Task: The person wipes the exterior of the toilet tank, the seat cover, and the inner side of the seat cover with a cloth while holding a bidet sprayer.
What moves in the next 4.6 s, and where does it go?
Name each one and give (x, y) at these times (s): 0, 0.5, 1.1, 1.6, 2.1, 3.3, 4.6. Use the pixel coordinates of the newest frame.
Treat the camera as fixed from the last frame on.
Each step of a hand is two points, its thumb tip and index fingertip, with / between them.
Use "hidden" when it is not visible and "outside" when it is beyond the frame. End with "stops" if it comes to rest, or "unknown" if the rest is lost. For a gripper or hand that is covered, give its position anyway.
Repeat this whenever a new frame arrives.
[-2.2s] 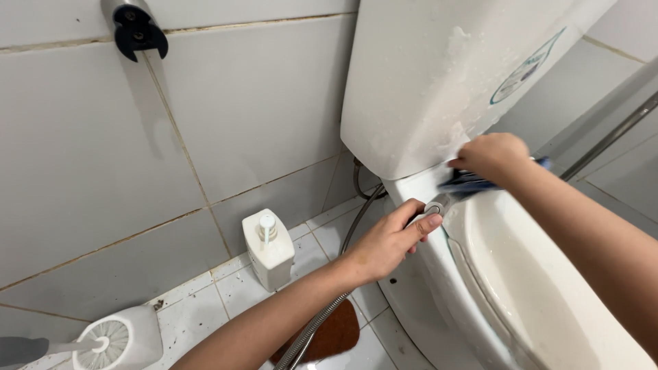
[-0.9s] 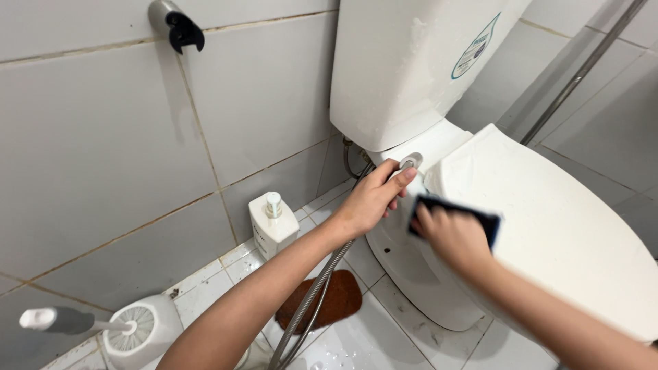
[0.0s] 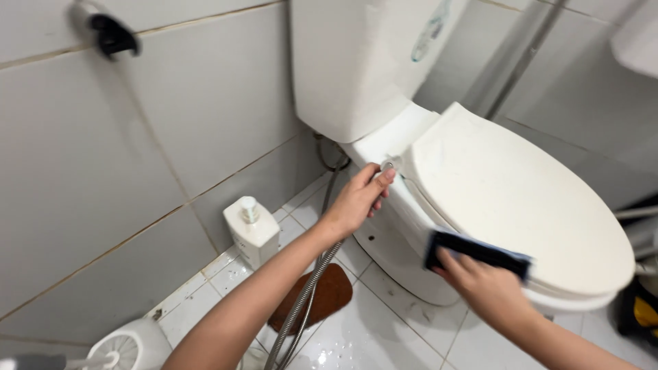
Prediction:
metal bidet sprayer: (382, 173) (492, 202) (470, 208) (452, 185) (500, 209) (500, 222) (527, 198)
blue scrubbing pad with black handle: (477, 259) (503, 213) (589, 219) (469, 187) (627, 267) (612, 261) outside
white toilet lid: (514, 200) (514, 200) (514, 200) (514, 200) (514, 200) (514, 200) (583, 162)
left hand: (393, 170)/(387, 189) (505, 209)/(495, 217) (476, 209)/(485, 213) (460, 182)/(460, 166) (523, 219)/(497, 196) (518, 229)/(492, 215) (556, 209)/(520, 191)
right hand: (442, 274)/(442, 249) (503, 189)/(505, 185) (596, 185)/(603, 192) (464, 166)/(466, 162) (641, 236)/(644, 239) (546, 290)/(581, 247) (639, 233)/outside

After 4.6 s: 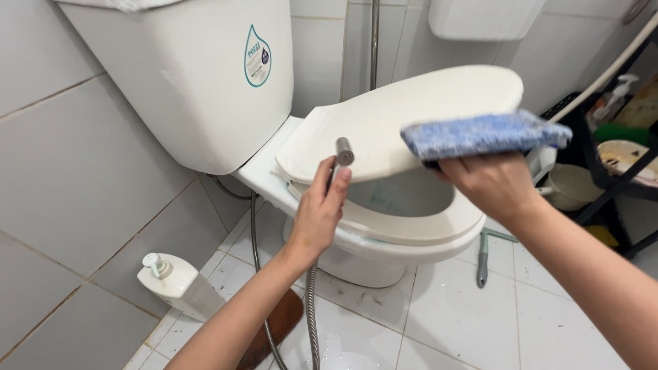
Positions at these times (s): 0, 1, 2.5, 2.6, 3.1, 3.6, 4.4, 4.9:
metal bidet sprayer: (338, 166) (271, 129) (246, 127) (238, 125) (239, 118) (251, 115) (251, 117) (244, 119)
blue scrubbing pad with black handle: (483, 138) outside (250, 92) (242, 69) (274, 89) (233, 58) (282, 93) (252, 82)
white toilet lid: (396, 121) (256, 53) (252, 18) stops
left hand: (347, 168)/(343, 162) (278, 127)/(282, 116) (258, 134)/(246, 112) (249, 133)/(246, 119) (249, 119)/(245, 115) (262, 115)/(254, 110) (259, 118)/(256, 111) (252, 123)/(252, 117)
right hand: (435, 162)/(443, 150) outside (266, 74)/(258, 69) (261, 42)/(248, 44) (285, 74)/(276, 68) (248, 41)/(239, 32) (297, 91)/(290, 80) (274, 88)/(269, 78)

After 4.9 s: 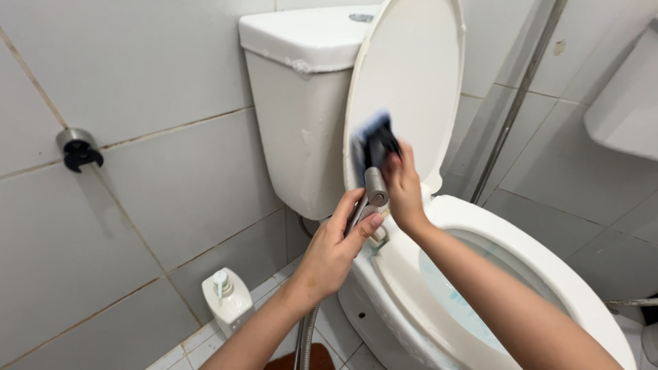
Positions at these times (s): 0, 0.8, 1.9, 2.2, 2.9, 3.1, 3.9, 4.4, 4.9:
metal bidet sprayer: (367, 200) (372, 206) (360, 199) (358, 203) (361, 206) (364, 206) (380, 213) (373, 214) (369, 213)
blue scrubbing pad with black handle: (374, 147) (398, 177) (383, 213) (389, 188) (408, 196) (405, 198) (414, 196) (405, 190) (386, 178)
left hand: (377, 214)/(371, 195) (385, 217)/(377, 200) (369, 210)/(365, 202) (365, 214)/(361, 201) (370, 216)/(368, 199) (373, 215)/(365, 192) (388, 225)/(384, 203) (382, 224)/(378, 205) (379, 222)/(374, 207)
right hand: (395, 159)/(392, 146) (414, 177)/(406, 174) (389, 215)/(383, 208) (392, 196)/(393, 185) (387, 191)/(386, 195) (390, 198)/(389, 204) (413, 192)/(406, 201) (403, 188)/(394, 200) (411, 171)/(393, 190)

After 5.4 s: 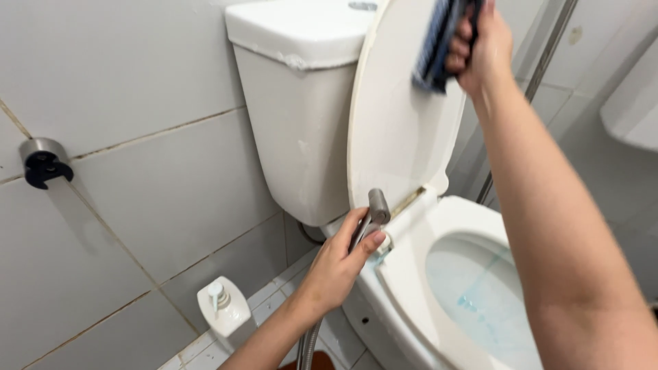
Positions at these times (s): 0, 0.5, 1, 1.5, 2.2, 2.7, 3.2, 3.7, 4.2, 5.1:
metal bidet sprayer: (369, 221) (383, 221) (380, 214) (393, 185) (388, 159) (382, 161) (384, 160) (389, 157) (400, 156) (379, 160)
blue scrubbing pad with black handle: (444, 39) (435, 122) (405, 153) (407, 76) (403, 108) (412, 98) (419, 156) (411, 171) (423, 162) (432, 153)
left hand: (382, 228)/(371, 212) (397, 232)/(387, 219) (389, 227)/(378, 209) (409, 195)/(398, 180) (398, 165)/(390, 130) (396, 163)/(387, 136) (403, 169)/(390, 141) (403, 166)/(385, 130) (404, 164)/(394, 128) (384, 167)/(377, 133)
right hand: outside/(474, 19) (471, 97)/(453, 110) (431, 143)/(419, 138) (439, 57)/(434, 48) (430, 98)/(416, 84) (437, 82)/(429, 74) (431, 148)/(426, 150) (421, 174)/(417, 161) (429, 159)/(423, 151) (450, 140)/(448, 139)

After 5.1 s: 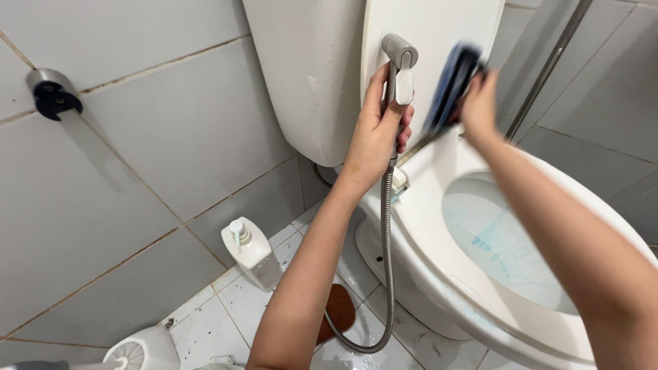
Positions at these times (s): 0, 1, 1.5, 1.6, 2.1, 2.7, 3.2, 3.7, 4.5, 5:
metal bidet sprayer: (397, 90) (399, 95) (410, 108) (413, 111) (402, 109) (412, 143) (426, 146) (432, 150) (439, 160) (442, 161)
blue scrubbing pad with black handle: (454, 89) (454, 168) (435, 148) (437, 151) (435, 175) (427, 206) (460, 179) (492, 152) (502, 140) (551, 165)
left hand: (403, 97)/(395, 59) (404, 102)/(405, 68) (418, 109)/(421, 85) (423, 114)/(421, 88) (414, 114)/(412, 91) (411, 124)/(432, 129) (430, 136)/(444, 140) (439, 143)/(448, 146) (449, 153)/(453, 155) (452, 160)/(457, 159)
right hand: (476, 73)/(473, 73) (460, 164)/(454, 151) (421, 184)/(398, 182) (411, 185)/(400, 183) (425, 193)/(413, 182) (435, 206)/(419, 191) (462, 175)/(455, 165) (487, 133)/(491, 132) (490, 122)/(485, 122) (557, 150)/(560, 151)

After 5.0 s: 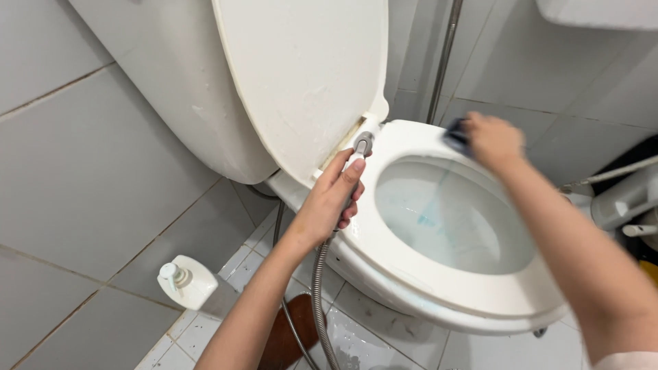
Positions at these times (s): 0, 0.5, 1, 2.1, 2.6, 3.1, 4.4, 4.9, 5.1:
metal bidet sprayer: (355, 162) (369, 172) (383, 202) (253, 216) (242, 225) (233, 234) (300, 240) (347, 254) (359, 253)
blue scrubbing pad with black handle: (468, 141) (420, 141) (543, 223) (374, 258) (303, 207) (312, 218) (382, 216) (548, 283) (516, 272)
left hand: (360, 161)/(371, 157) (375, 169)/(375, 157) (388, 200)/(404, 197) (250, 198)/(280, 206) (236, 208)/(263, 221) (227, 218)/(256, 225) (313, 235)/(322, 233) (364, 262)/(361, 258) (375, 262)/(370, 258)
right hand: (469, 126)/(473, 126) (414, 127)/(417, 125) (540, 211)/(536, 200) (360, 246)/(359, 234) (282, 195)/(285, 197) (294, 197)/(308, 197) (380, 179)/(385, 201) (533, 242)/(532, 255) (518, 238)/(514, 242)

